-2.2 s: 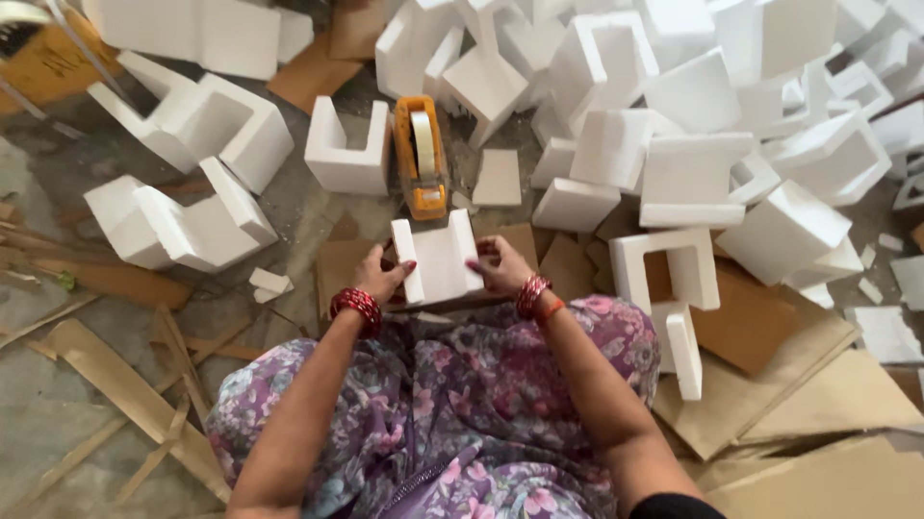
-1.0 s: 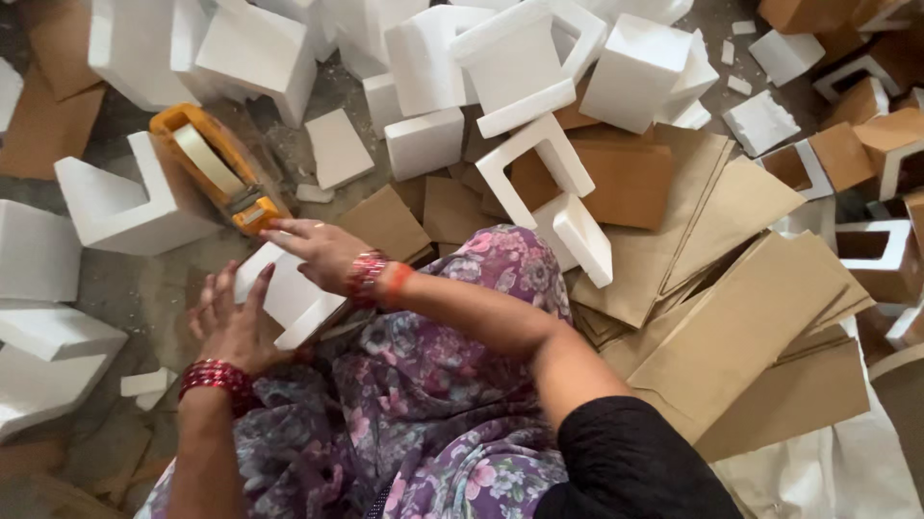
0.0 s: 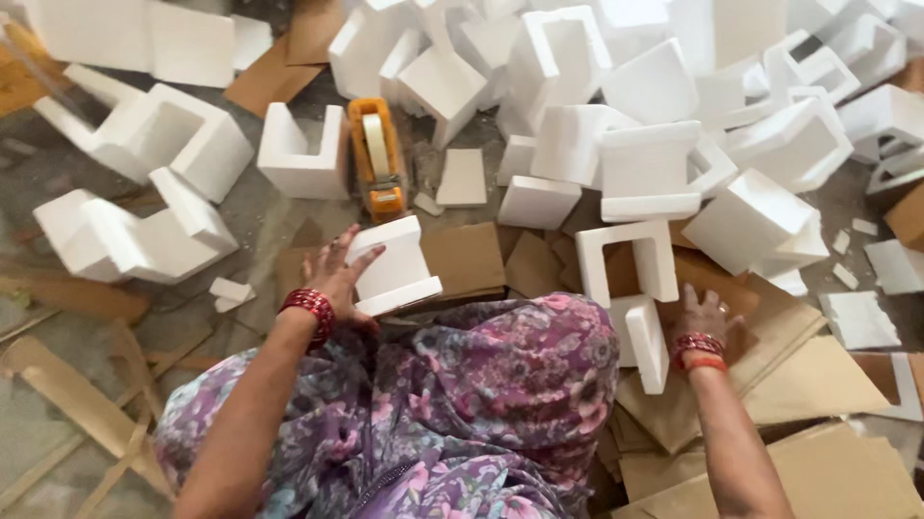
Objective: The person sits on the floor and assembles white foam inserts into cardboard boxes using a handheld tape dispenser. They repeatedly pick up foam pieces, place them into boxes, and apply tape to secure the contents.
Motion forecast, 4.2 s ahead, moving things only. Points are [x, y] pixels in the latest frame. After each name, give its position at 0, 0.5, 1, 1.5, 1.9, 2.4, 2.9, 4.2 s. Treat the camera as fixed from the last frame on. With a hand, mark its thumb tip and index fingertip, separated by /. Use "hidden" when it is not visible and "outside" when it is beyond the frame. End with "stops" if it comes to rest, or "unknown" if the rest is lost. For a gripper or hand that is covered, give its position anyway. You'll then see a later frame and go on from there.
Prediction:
white U-shaped foam insert: [393, 267] [393, 271] [393, 268] [357, 286] [347, 275] [346, 290] [378, 272] [382, 276]
orange-brown cardboard strip: [700, 300] [758, 335] [533, 227] [385, 236] [380, 239] [375, 242] [372, 258] [367, 269]
left hand: [373, 333]/[381, 248] [373, 335]/[383, 257] [375, 332]/[386, 254] [367, 317]/[368, 249] [359, 266]/[349, 250] [348, 248]/[332, 249] [340, 252]/[340, 235] [344, 252]/[342, 220]
right hand: [678, 323]/[688, 286] [724, 296]/[739, 281] [574, 257]/[571, 249] [410, 250]/[413, 236] [402, 257]/[402, 246] [407, 253]/[408, 254] [397, 247]/[399, 257] [387, 267]/[387, 258]

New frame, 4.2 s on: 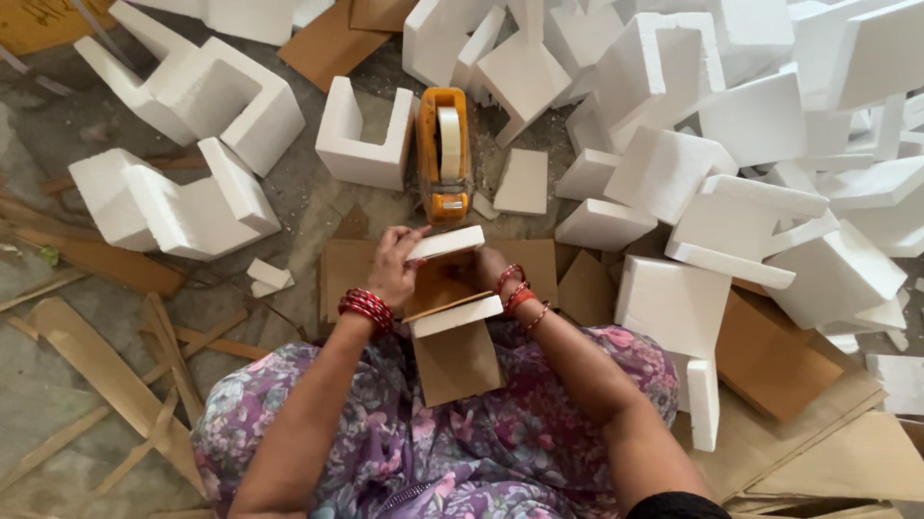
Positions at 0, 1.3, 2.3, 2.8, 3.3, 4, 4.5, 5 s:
left hand: [424, 260]/[427, 226] [425, 257]/[438, 228] [427, 259]/[445, 234] [427, 263]/[450, 236] [427, 263]/[456, 241] [426, 269]/[450, 243] [423, 271]/[449, 247] [424, 269]/[441, 248]
right hand: [451, 271]/[451, 260] [472, 245]/[470, 220] [472, 197]/[474, 209] [479, 280]/[478, 280] [470, 262]/[484, 254] [454, 202]/[451, 209] [459, 243]/[461, 240] [481, 227]/[485, 212]

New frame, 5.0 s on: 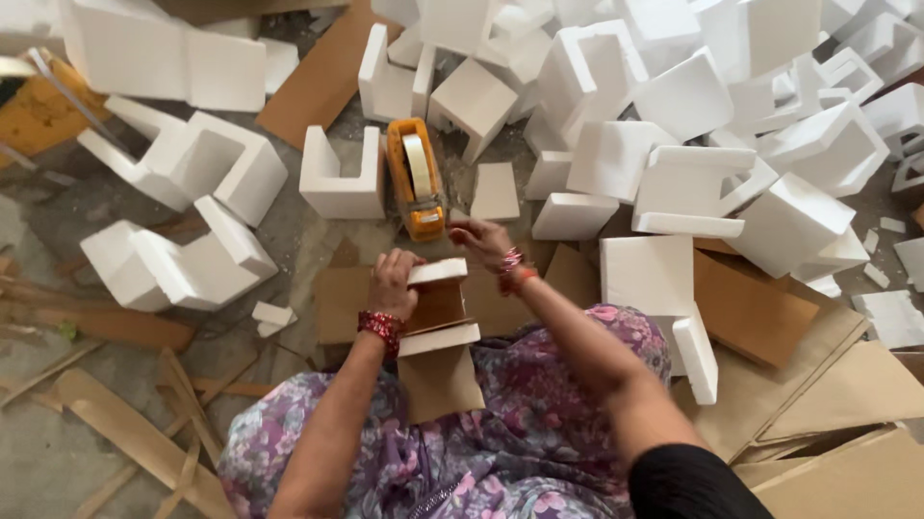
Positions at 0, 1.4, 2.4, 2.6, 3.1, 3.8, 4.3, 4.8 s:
white U-shaped foam insert: [437, 306] [456, 300] [458, 301] [457, 303] [459, 308] [460, 303] [467, 309] [456, 305]
orange-brown cardboard strip: [439, 304] [435, 304] [441, 306] [451, 302] [454, 308] [454, 302] [460, 309] [453, 305]
left hand: [407, 288]/[418, 266] [419, 281]/[430, 253] [433, 285]/[429, 258] [435, 289]/[427, 269] [439, 295]/[432, 269] [438, 281]/[411, 263] [445, 301]/[433, 272] [408, 321]/[390, 314]
right hand: [454, 242]/[456, 228] [446, 284]/[443, 293] [447, 295]/[445, 292] [443, 243]/[448, 251] [424, 232]/[432, 241] [440, 257]/[452, 247] [446, 251]/[454, 236] [457, 284]/[465, 264]

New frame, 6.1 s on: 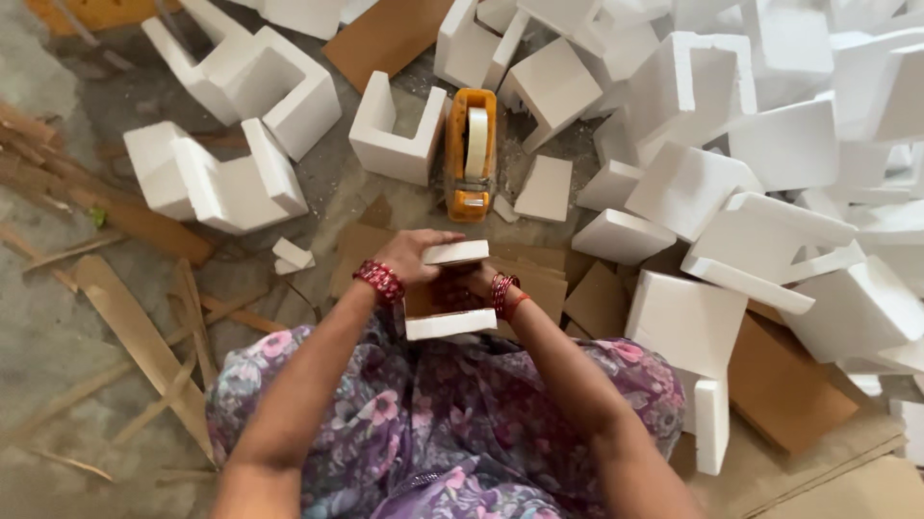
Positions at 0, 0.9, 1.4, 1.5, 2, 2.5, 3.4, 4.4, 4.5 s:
right hand: [447, 282]/[439, 272] [470, 257]/[470, 221] [487, 183]/[487, 192] [480, 181]/[479, 194] [492, 267]/[489, 273] [477, 288]/[486, 275] [482, 199]/[470, 211] [475, 256]/[477, 251] [481, 248]/[471, 241]

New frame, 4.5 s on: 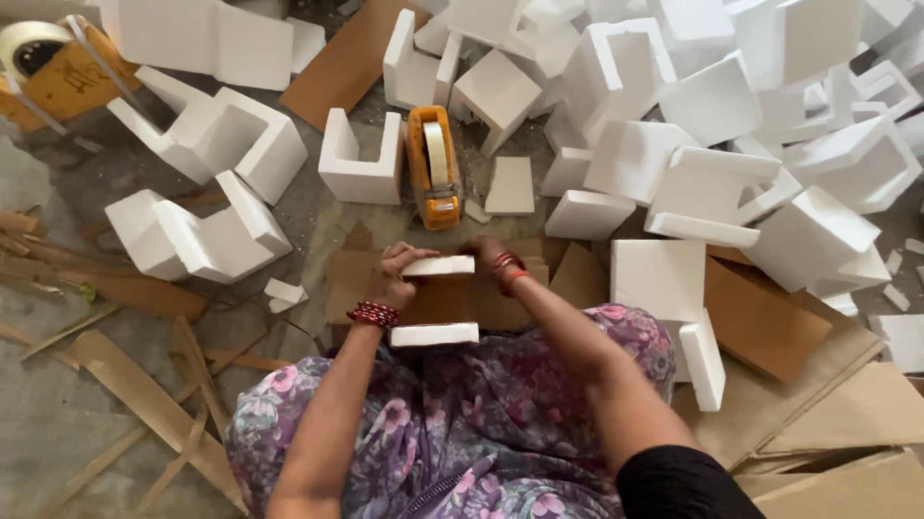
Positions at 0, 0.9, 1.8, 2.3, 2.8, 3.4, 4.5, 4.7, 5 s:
white U-shaped foam insert: [436, 301] [477, 290] [484, 290] [483, 293] [486, 298] [486, 293] [482, 295] [486, 296] [490, 300]
orange-brown cardboard strip: [437, 300] [472, 290] [463, 292] [468, 297] [483, 299] [481, 294] [479, 295] [482, 296] [485, 300]
left hand: [405, 278]/[435, 252] [448, 264]/[455, 239] [451, 263]/[459, 243] [453, 277]/[468, 247] [459, 279]/[456, 258] [462, 277]/[461, 257] [463, 277]/[446, 245] [466, 283]/[457, 250] [470, 289]/[463, 264]
right hand: [464, 254]/[453, 249] [484, 184]/[486, 178] [473, 284]/[472, 292] [469, 287]/[467, 283] [478, 254]/[475, 256] [451, 209]/[455, 217] [483, 249]/[489, 245] [484, 250]/[490, 247] [474, 245]/[480, 243]

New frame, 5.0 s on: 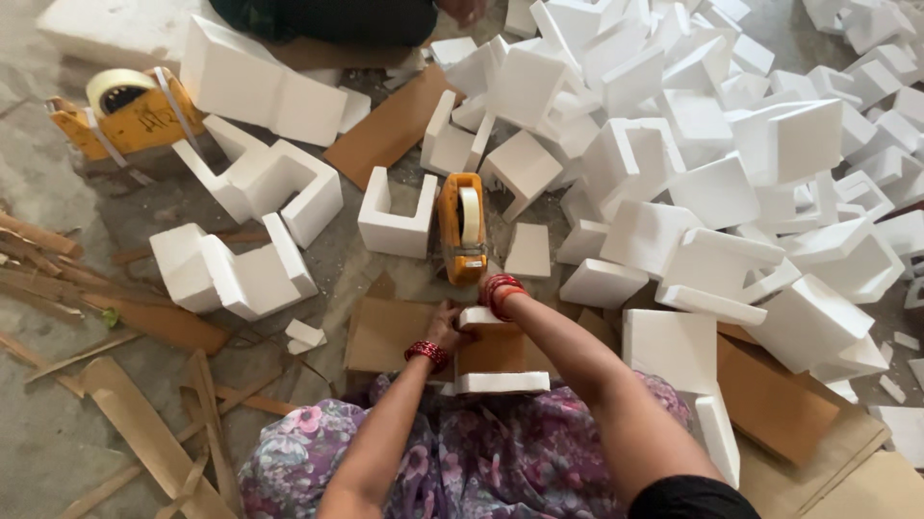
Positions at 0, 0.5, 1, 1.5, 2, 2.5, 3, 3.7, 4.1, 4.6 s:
white U-shaped foam insert: [498, 350] [502, 349] [483, 331] [485, 326] [485, 323] [481, 323] [489, 328] [483, 337] stops
orange-brown cardboard strip: [494, 350] [494, 349] [485, 338] [485, 336] [486, 332] [479, 336] [484, 333] [483, 345] stops
left hand: [479, 339]/[473, 315] [469, 330]/[459, 303] [454, 325]/[460, 295] [465, 312]/[467, 290] [466, 308]/[468, 288] [466, 311]/[467, 292] [467, 316]/[469, 297] [464, 326]/[465, 305] [464, 325]/[460, 304] [462, 320]/[457, 299]
right hand: [483, 299]/[487, 298] [493, 321]/[498, 304] [507, 338]/[519, 291] [468, 245]/[475, 247] [488, 276]/[485, 278] [494, 321]/[494, 315] [474, 330]/[474, 318] [481, 274]/[485, 273] [463, 264]/[461, 272] [462, 267]/[467, 269]

